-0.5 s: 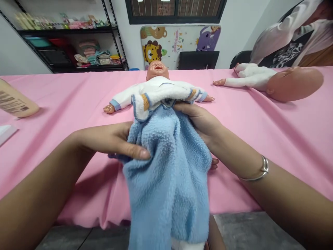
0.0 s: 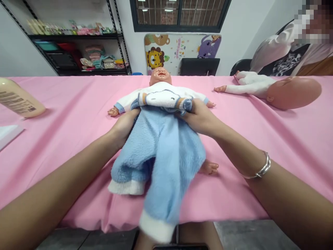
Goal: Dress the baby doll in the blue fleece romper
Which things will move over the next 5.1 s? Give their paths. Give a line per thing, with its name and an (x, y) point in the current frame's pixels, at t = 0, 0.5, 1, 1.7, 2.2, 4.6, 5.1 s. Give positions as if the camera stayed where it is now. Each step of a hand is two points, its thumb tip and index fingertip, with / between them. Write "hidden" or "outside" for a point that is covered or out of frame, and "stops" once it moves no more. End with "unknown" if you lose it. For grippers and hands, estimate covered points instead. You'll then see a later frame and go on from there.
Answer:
blue fleece romper: (162, 139) (164, 137) (163, 132) (164, 127) (162, 122) (173, 130) (172, 126)
left hand: (148, 109)/(151, 110) (156, 110)/(155, 105) (156, 107)/(160, 111) (158, 98)/(156, 98) (154, 100)/(147, 91) (181, 103)/(181, 103) (174, 105)/(168, 108)
right hand: (174, 110)/(168, 107) (166, 109)/(161, 102) (170, 121)/(162, 107) (172, 118)/(166, 101) (172, 107)/(175, 108) (183, 92)/(174, 99) (187, 102)/(189, 102)

